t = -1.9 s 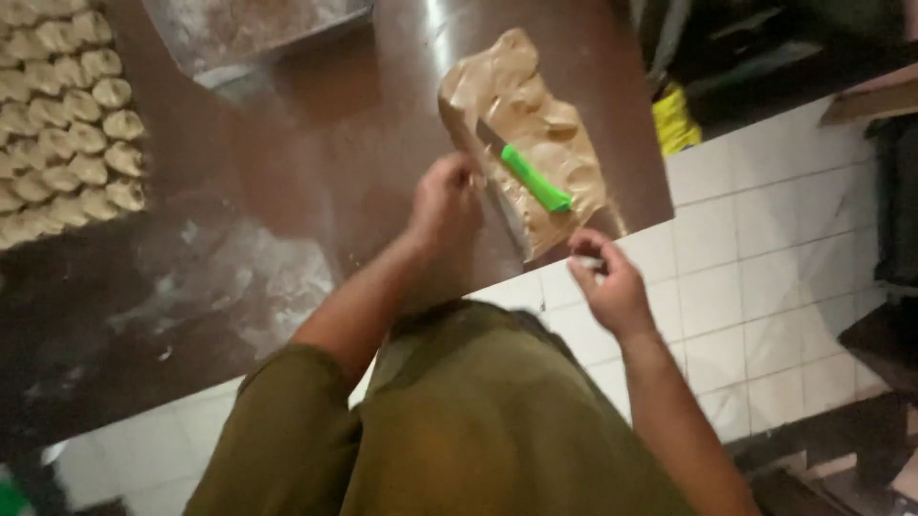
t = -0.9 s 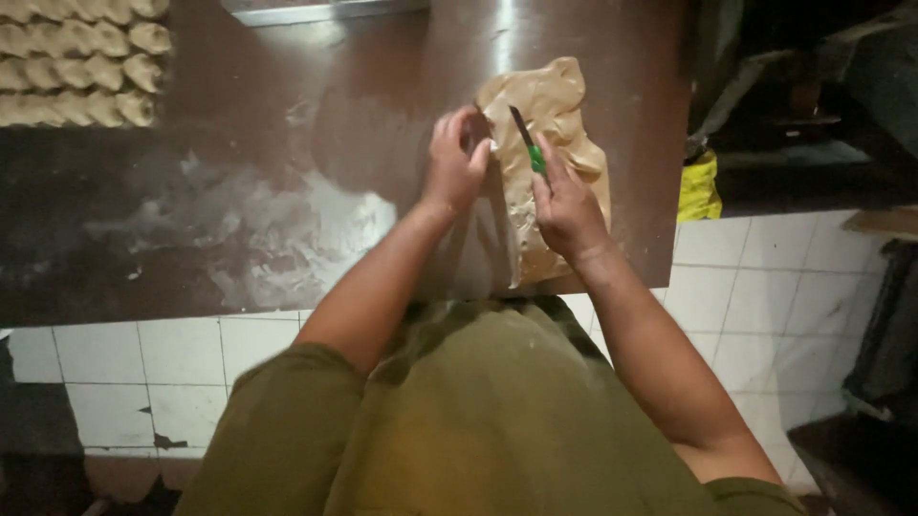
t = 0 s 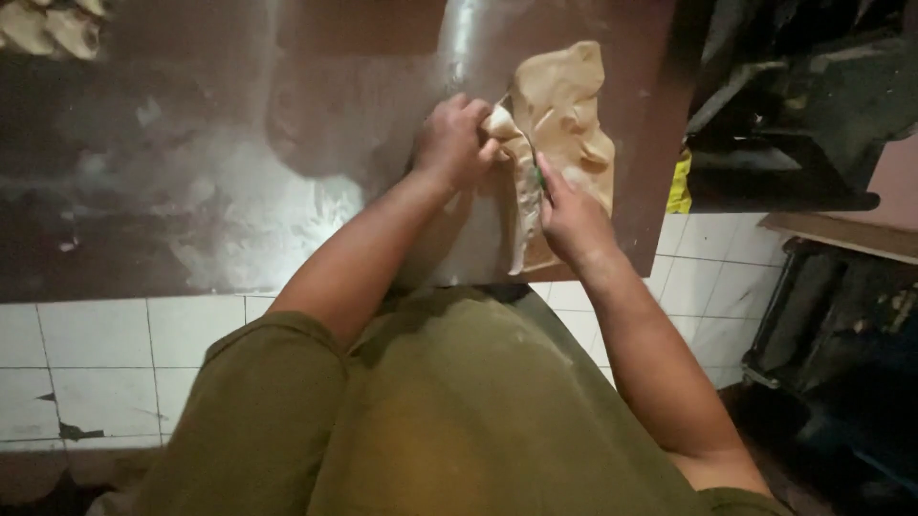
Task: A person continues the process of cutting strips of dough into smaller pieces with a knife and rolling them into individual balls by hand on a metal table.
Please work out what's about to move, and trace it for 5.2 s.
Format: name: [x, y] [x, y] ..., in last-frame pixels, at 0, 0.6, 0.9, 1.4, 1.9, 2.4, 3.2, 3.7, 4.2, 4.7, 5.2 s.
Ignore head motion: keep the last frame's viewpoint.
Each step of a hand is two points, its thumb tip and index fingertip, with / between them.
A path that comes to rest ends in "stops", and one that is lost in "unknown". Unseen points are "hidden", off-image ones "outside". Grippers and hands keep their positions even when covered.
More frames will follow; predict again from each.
green-handled knife: [536, 168] [571, 211] [610, 177] [570, 55] stops
long dough strip: [519, 183] [464, 174] [466, 156] [463, 163] [272, 162] [265, 124] [239, 126] [266, 140] outside [63, 178] outside
left hand: [494, 146]/[484, 128] [379, 199]/[375, 170] [397, 192]/[362, 148] [411, 189]/[407, 157] [222, 188]/[209, 162] [266, 145]/[231, 59] [196, 148]/[169, 71] [227, 177]/[196, 140] outside [144, 187]/[123, 141] [60, 188]/[87, 162]
right hand: [544, 199]/[533, 150] [579, 238]/[565, 199] [609, 212]/[604, 162] [507, 167]/[515, 132] [315, 155]/[324, 127] [292, 111]/[295, 43] [303, 93]/[313, 12] [330, 148]/[303, 109] [121, 177]/[97, 136] [200, 187]/[181, 145] [61, 167]/[84, 146]

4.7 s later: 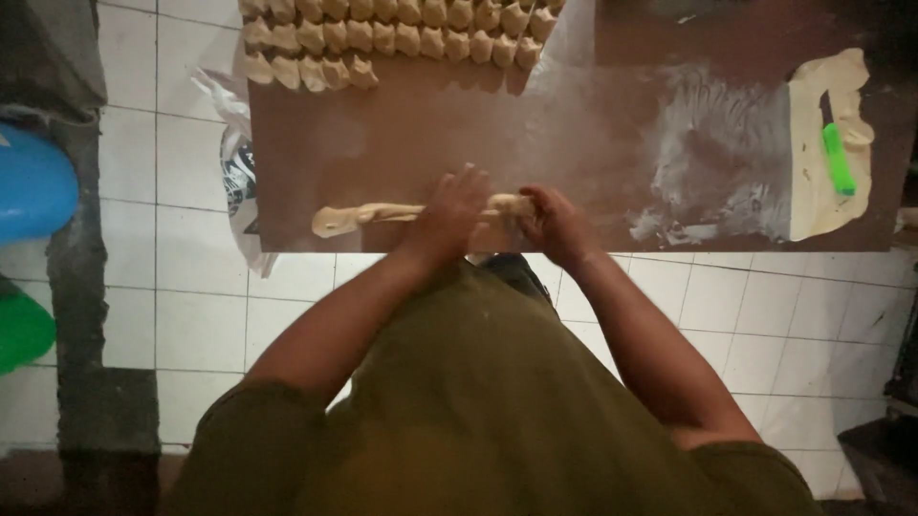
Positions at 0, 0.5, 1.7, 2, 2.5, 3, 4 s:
long dough strip: [419, 214] [414, 215] [373, 195] [376, 211] [372, 212] [366, 193] [377, 200]
small dough ball: hidden hidden hidden hidden hidden [416, 69] [403, 51]
left hand: [483, 225]/[492, 188] [507, 220]/[504, 202] [444, 178]/[450, 153] [461, 183]/[415, 116] [476, 212]/[463, 189] [457, 184]/[461, 175] [468, 194]/[451, 196]
right hand: [529, 227]/[525, 194] [505, 204]/[516, 190] [395, 98]/[396, 72] [435, 181]/[439, 169] [450, 169]/[466, 181] [438, 92]/[432, 66] [456, 124]/[475, 111]

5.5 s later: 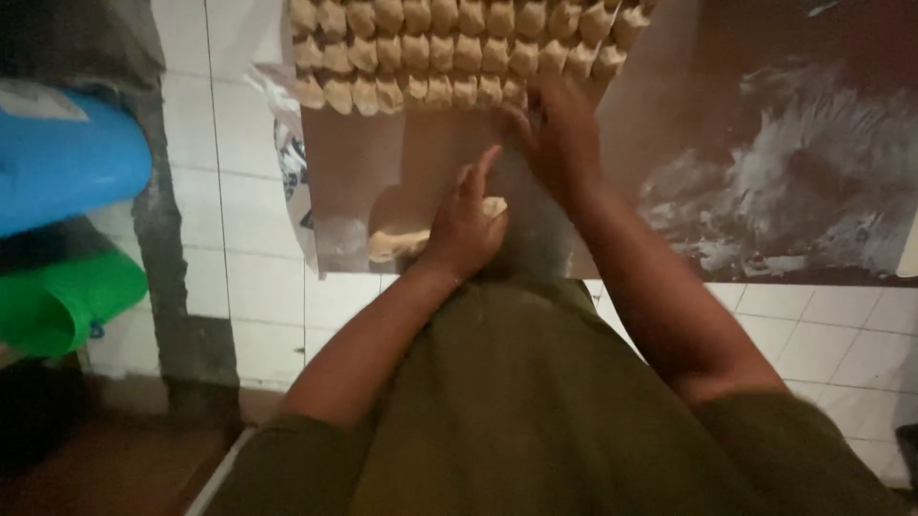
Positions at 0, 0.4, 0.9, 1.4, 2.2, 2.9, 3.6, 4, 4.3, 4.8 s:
long dough strip: [425, 239] [404, 240] [414, 234] [404, 245] [402, 235] [393, 236] [400, 236] [406, 222] [438, 238] [393, 258]
small dough ball: hidden hidden hidden hidden hidden [478, 223] [580, 117] [599, 88] stops
left hand: [500, 215]/[504, 161] [485, 223]/[486, 167] [517, 247]/[502, 241] [491, 225]/[485, 152] [501, 252]/[502, 247] [472, 238]/[465, 233] [495, 242]/[492, 226] [468, 218]/[455, 158] [455, 235]/[446, 183] [398, 273]/[409, 247]
right hand: [517, 118]/[522, 109] [482, 195]/[494, 189] [540, 121]/[561, 82] [475, 220]/[490, 203] [556, 130]/[581, 91] [465, 228]/[471, 203] [556, 142]/[573, 111] [546, 140]/[559, 132] [446, 243]/[442, 226] [398, 247]/[400, 230]

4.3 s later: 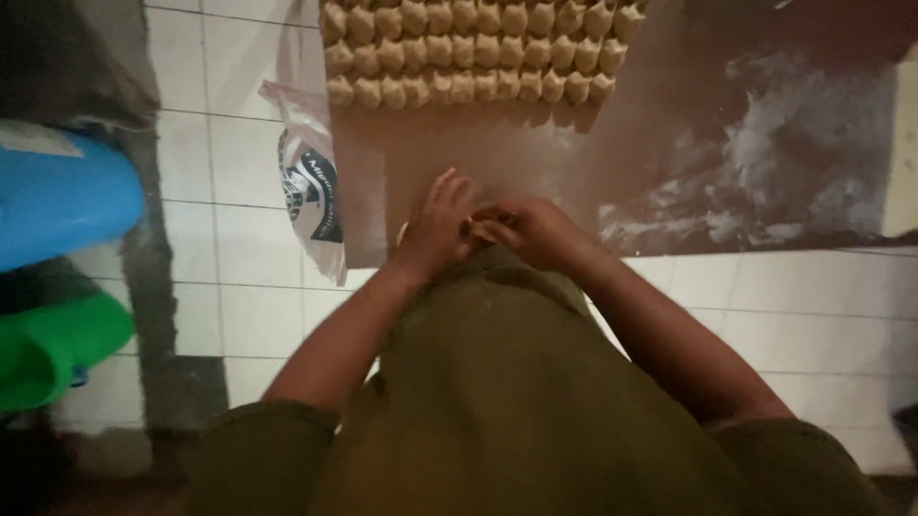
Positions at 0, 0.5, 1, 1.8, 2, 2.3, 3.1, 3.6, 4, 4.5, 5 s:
long dough strip: [466, 229] [429, 247] [417, 243] [398, 238] [388, 231] [394, 234] [409, 242] [364, 207] [398, 215] [430, 223] [398, 216]
small dough ball: hidden [436, 245] [406, 194] [361, 118] [342, 117] stops
small dough ball: hidden hidden hidden hidden hidden hidden [407, 146] [365, 117] stops
small dough ball: hidden hidden hidden hidden hidden hidden hidden hidden hidden [434, 173] [388, 116]
left hand: [478, 230]/[470, 177] [440, 257]/[441, 238] [416, 258]/[409, 238] [404, 239]/[412, 230] [398, 226]/[376, 192] [418, 219]/[352, 161] [416, 237]/[416, 236] [383, 210]/[354, 167] [430, 256]/[424, 238] [431, 231]/[419, 230] [399, 212]/[387, 173]
right hand: [479, 229]/[472, 215] [434, 236]/[434, 219] [416, 244]/[404, 228] [381, 127]/[363, 98] [365, 137]/[367, 119] [395, 226]/[400, 206] [404, 179]/[420, 164] [392, 188]/[386, 172] [402, 236]/[417, 222] [428, 181]/[446, 175] [394, 161]/[397, 136]

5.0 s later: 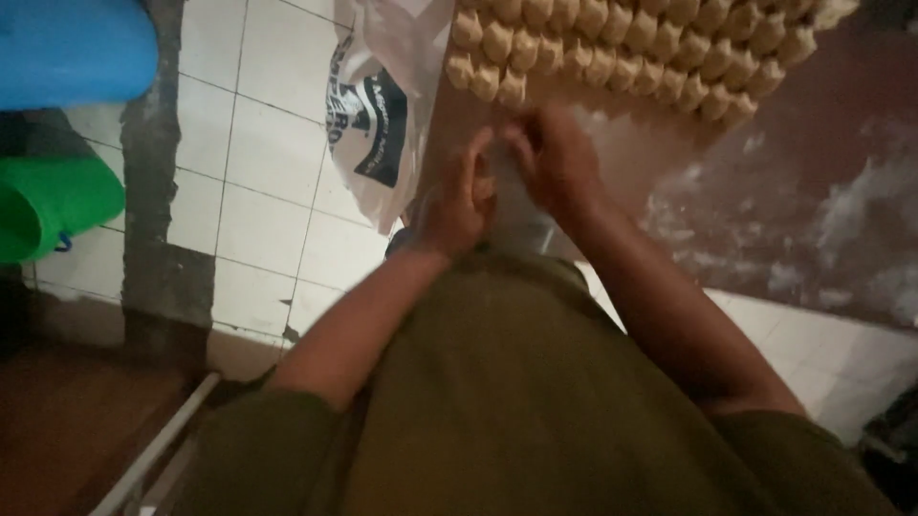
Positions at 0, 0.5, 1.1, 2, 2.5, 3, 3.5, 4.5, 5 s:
long dough strip: [483, 189] [501, 188] [525, 187] [493, 222] [563, 218] [527, 197] [513, 231] [521, 190] [505, 204]
small dough ball: hidden hidden hidden [527, 210] [547, 148] [567, 85] stops
small dough ball: hidden hidden hidden hidden hidden hidden [532, 235] [591, 86] [593, 88]
left hand: [484, 184]/[487, 139] [495, 219]/[496, 193] [535, 196]/[524, 213] [505, 241]/[501, 218] [562, 233]/[548, 233] [538, 198]/[541, 147] [519, 246]/[510, 232] [526, 201]/[529, 182] [518, 216]/[532, 197]
right hand: [498, 129]/[513, 103] [481, 200]/[499, 185] [542, 104]/[556, 77] [523, 207]/[531, 192] [565, 171]/[585, 161] [560, 129]/[576, 120] [507, 239]/[530, 211] [585, 105]/[591, 83] [684, 250]/[694, 238]

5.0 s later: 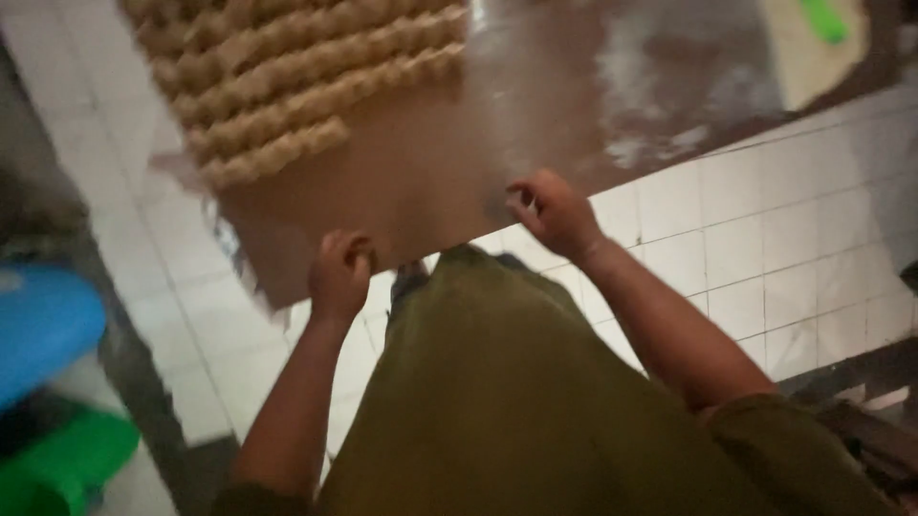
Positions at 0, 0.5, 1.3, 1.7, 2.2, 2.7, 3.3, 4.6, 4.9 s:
green-handled knife: [819, 11] [819, 11] [819, 11] [819, 11] [746, 25] outside outside [815, 28] [801, 16]
long dough strip: [353, 254] [514, 259] [757, 70] [762, 40] [756, 36] hidden hidden hidden hidden
left hand: [371, 257]/[374, 234] [522, 268]/[507, 258] [747, 77]/[748, 54] [755, 41]/[755, 33] [764, 85]/[767, 35] outside [723, 11]/outside [726, 14]/outside [721, 17]/outside
right hand: [520, 198]/[521, 184] [680, 266]/[679, 261] [801, 212]/[798, 209] [899, 95]/[898, 87] [757, 56]/[766, 30] [805, 7]/outside outside [836, 64]/[837, 20] [770, 83]/[772, 49]

